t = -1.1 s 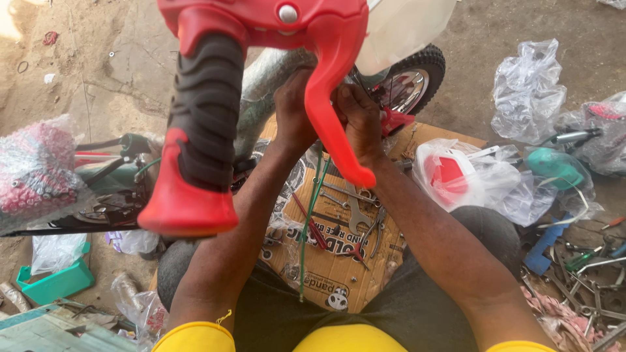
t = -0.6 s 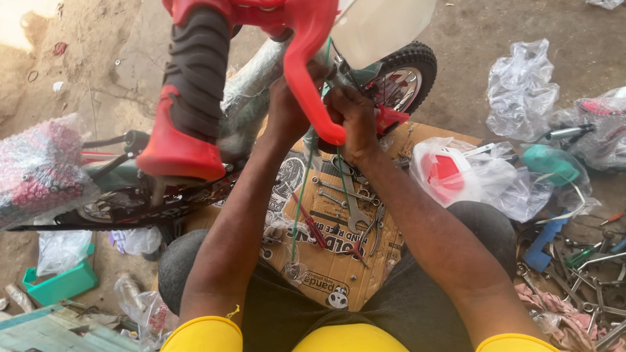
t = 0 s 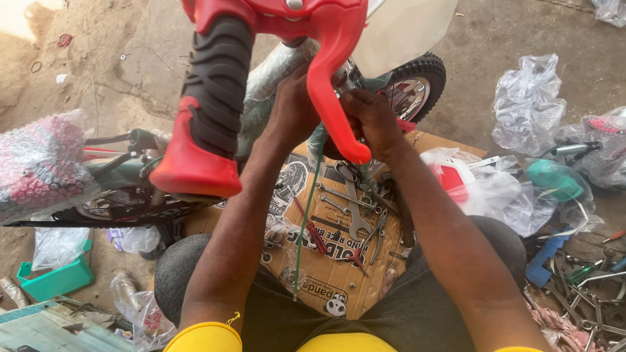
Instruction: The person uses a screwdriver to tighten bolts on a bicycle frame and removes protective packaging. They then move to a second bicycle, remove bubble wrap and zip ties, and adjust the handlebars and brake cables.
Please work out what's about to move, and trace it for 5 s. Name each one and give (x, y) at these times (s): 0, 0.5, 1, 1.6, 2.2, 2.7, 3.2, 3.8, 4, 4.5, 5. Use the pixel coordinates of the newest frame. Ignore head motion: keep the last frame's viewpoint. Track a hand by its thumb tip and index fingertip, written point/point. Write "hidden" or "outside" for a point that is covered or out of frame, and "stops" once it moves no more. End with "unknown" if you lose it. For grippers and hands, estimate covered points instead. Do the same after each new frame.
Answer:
small bicycle with red grips and white basket: (256, 110) (256, 110) (256, 110) (161, 186) (185, 161) (222, 134) (239, 136) (234, 128) (227, 129) (167, 179) (236, 124)
green brake cable: hidden (395, 88) (437, 85) hidden hidden (348, 226) (361, 208) (341, 224) (347, 244) (298, 29) (321, 56)
left hand: (329, 90)/(331, 76) (333, 119)/(329, 105) (327, 108)/(321, 94) (320, 110)/(192, 9) (137, 175)/(102, 102) (106, 154)/(65, 140) (136, 175)/(135, 174) (143, 172)/(135, 183) (158, 174)/(147, 183) (162, 218)/(125, 172) (141, 138)/(103, 111)
right hand: (345, 96)/(343, 111) (429, 116)/(431, 104) (580, 93)/(570, 74) unknown

